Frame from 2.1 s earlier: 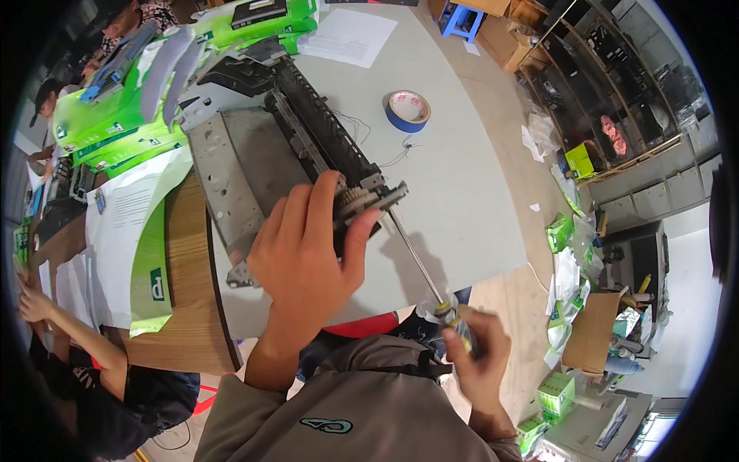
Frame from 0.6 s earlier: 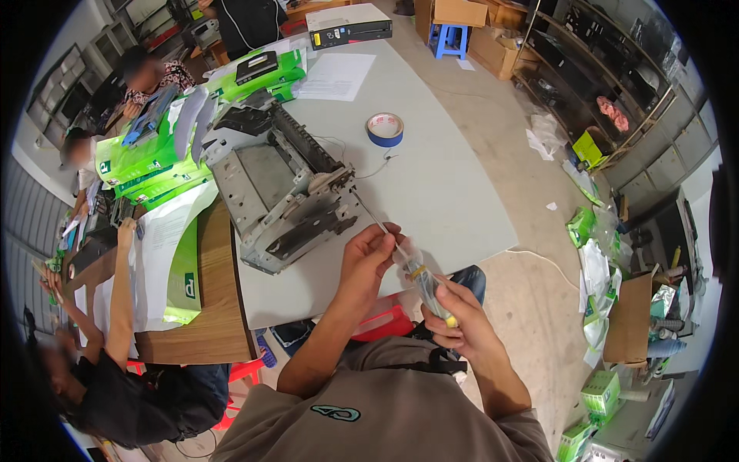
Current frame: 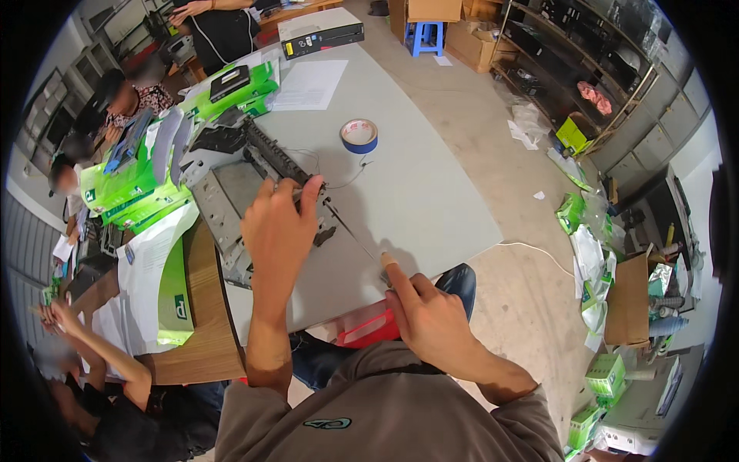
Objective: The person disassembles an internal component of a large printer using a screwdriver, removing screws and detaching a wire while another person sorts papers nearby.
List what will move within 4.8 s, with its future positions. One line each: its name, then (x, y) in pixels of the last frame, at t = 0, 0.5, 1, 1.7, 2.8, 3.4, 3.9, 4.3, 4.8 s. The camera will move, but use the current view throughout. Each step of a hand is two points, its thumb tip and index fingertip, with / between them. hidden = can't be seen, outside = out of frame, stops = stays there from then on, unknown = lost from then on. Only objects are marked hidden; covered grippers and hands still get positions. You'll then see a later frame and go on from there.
long screwdriver with plastic-wrapped yellow handle: (374, 261) (382, 261) (432, 184) (408, 172) (401, 150) (425, 276) (395, 312) (396, 321) (403, 323)
gray metal printer chassis: (254, 196) (255, 198) (252, 195) (255, 198) (256, 196) (255, 215) stops
blue tape roll: (358, 135) (358, 135) (358, 135) (358, 135) (377, 142) stops
small silver screw: hidden hidden hidden hidden hidden (364, 230) (335, 281) (333, 291) (339, 298)
left hand: (311, 179)/(293, 182) (315, 181)/(299, 190) (322, 180)/(300, 190) (324, 182)/(300, 194) (321, 183)/(302, 192) (337, 267)/(346, 257) (329, 275)/(331, 266) (328, 289)/(328, 287) (338, 293)/(337, 292)
right hand: (397, 300)/(398, 258) (406, 281)/(393, 258) (446, 211)/(445, 188) (422, 191)/(422, 168) (418, 166)/(416, 150) (454, 305)/(452, 277) (431, 341)/(423, 314) (433, 354)/(427, 328) (439, 354)/(430, 328)

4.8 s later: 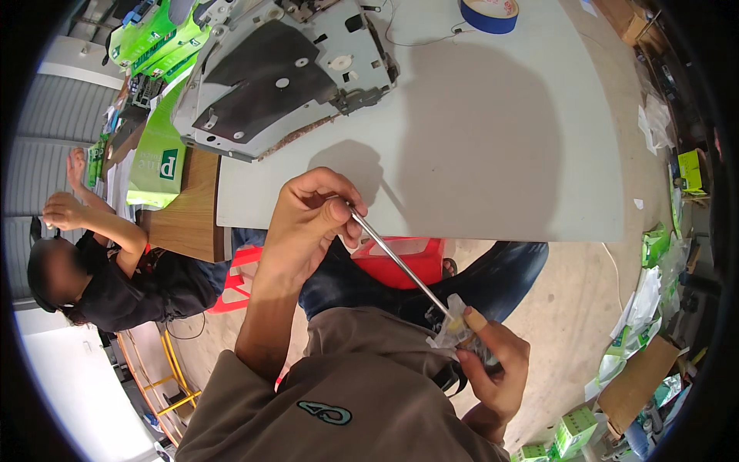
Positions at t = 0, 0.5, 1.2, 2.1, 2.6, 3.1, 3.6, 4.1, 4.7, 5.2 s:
long screwdriver with plastic-wrapped yellow handle: (432, 296) (444, 298) (453, 243) (509, 58) (500, 49) (499, 41) (502, 25) (494, 38) (496, 45) (495, 34)
small silver screw: (350, 209) (369, 210) (392, 148) (375, 33) (369, 33) (367, 35) (356, 57) (346, 62) (346, 60) (345, 53)
left hand: (343, 203)/(350, 198) (361, 195)/(365, 196) (391, 129)/(414, 140) (390, 39)/(388, 22) (377, 39)/(382, 27) (388, 40)/(385, 24) (405, 31)/(406, 23) (414, 27)/(406, 24) (418, 28)/(408, 26) (411, 31)/(404, 29)
right hand: (457, 356)/(468, 317) (457, 354)/(472, 313) (461, 323)/(475, 277) (573, 114)/(570, 69) (562, 100)/(556, 55) (564, 86)/(556, 46) (596, 51)/(585, 28) (602, 47)/(575, 37) (601, 54)/(584, 39) (614, 43)/(588, 26)

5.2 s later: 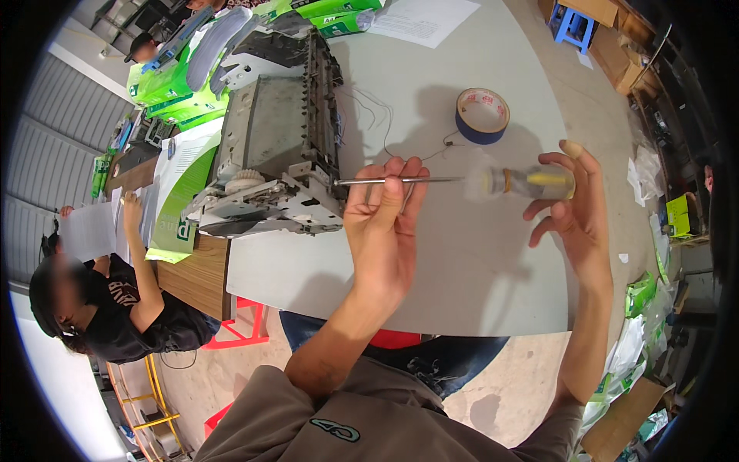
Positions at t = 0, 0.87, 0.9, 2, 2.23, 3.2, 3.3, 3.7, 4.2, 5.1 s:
left hand: (391, 179)/(388, 167) (388, 178)/(384, 161) (389, 178)/(385, 162) (243, 231)/(244, 199) (237, 147)/(251, 158) (238, 146)/(258, 161) (238, 147)/(257, 162) (236, 146)/(256, 161) (241, 146)/(256, 164) (247, 148)/(255, 167)
right hand: (580, 176)/(563, 148) (589, 182)/(577, 145) (587, 183)/(575, 148) (545, 202)/(556, 156) (557, 197)/(565, 153) (560, 176)/(558, 148) (564, 176)/(559, 143) (564, 176)/(558, 146) (559, 165)/(548, 161) (556, 163)/(544, 155)

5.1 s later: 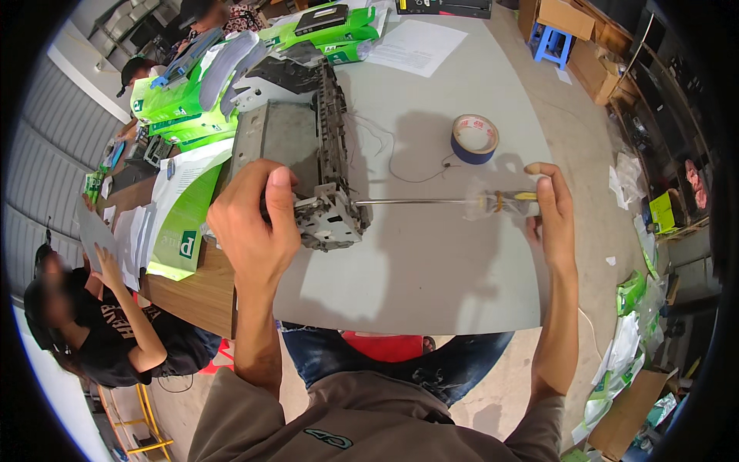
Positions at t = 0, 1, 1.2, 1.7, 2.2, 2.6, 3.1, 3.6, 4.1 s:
long screwdriver with plastic-wrapped yellow handle: (464, 201) (468, 190) (474, 188) (544, 187) (535, 158) (529, 196) (524, 201) (531, 191) (547, 238)
blue tape roll: (473, 137) (473, 137) (473, 137) (473, 137) (469, 126) (478, 147) (469, 157) (462, 159) (436, 151)
right hand: (540, 176)/(529, 170) (535, 165)/(521, 158) (550, 163)/(540, 152) (596, 200)/(598, 185) (584, 184)/(591, 164) (570, 242)/(580, 220) (568, 242)/(580, 219) (578, 235)/(591, 210) (594, 277)/(600, 260)

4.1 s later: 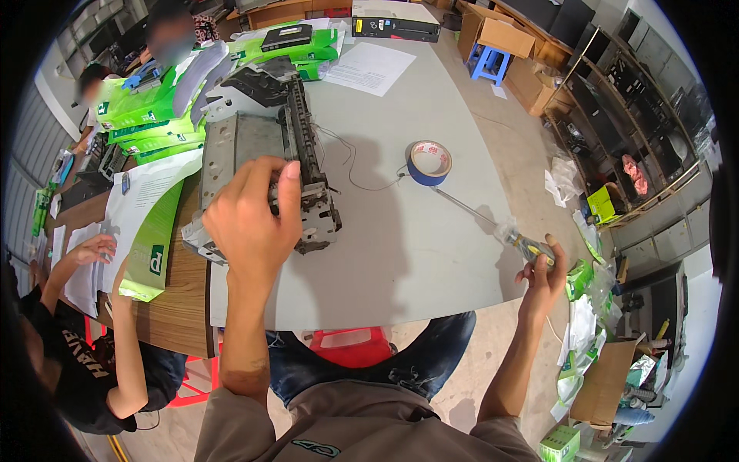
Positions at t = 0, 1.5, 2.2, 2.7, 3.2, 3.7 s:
long screwdriver with plastic-wrapped yellow handle: (498, 226) (447, 296) (394, 338) (392, 341) (387, 347) (376, 356)
gray metal printer chassis: (262, 159) (260, 190) stops
small silver screw: (435, 189) (351, 257) (313, 306) (308, 307) (304, 307) (297, 306)
left hand: (287, 165)/(278, 171) (285, 292)/(274, 264) (295, 306)/(308, 298) (290, 307)/(302, 297) (288, 307)/(300, 300) (284, 309)/(298, 300)
right hand: (544, 251)/(547, 238) (515, 322)/(513, 293) (473, 356)/(474, 329) (474, 363)/(480, 332) (464, 382)/(477, 348) (441, 397)/(460, 364)

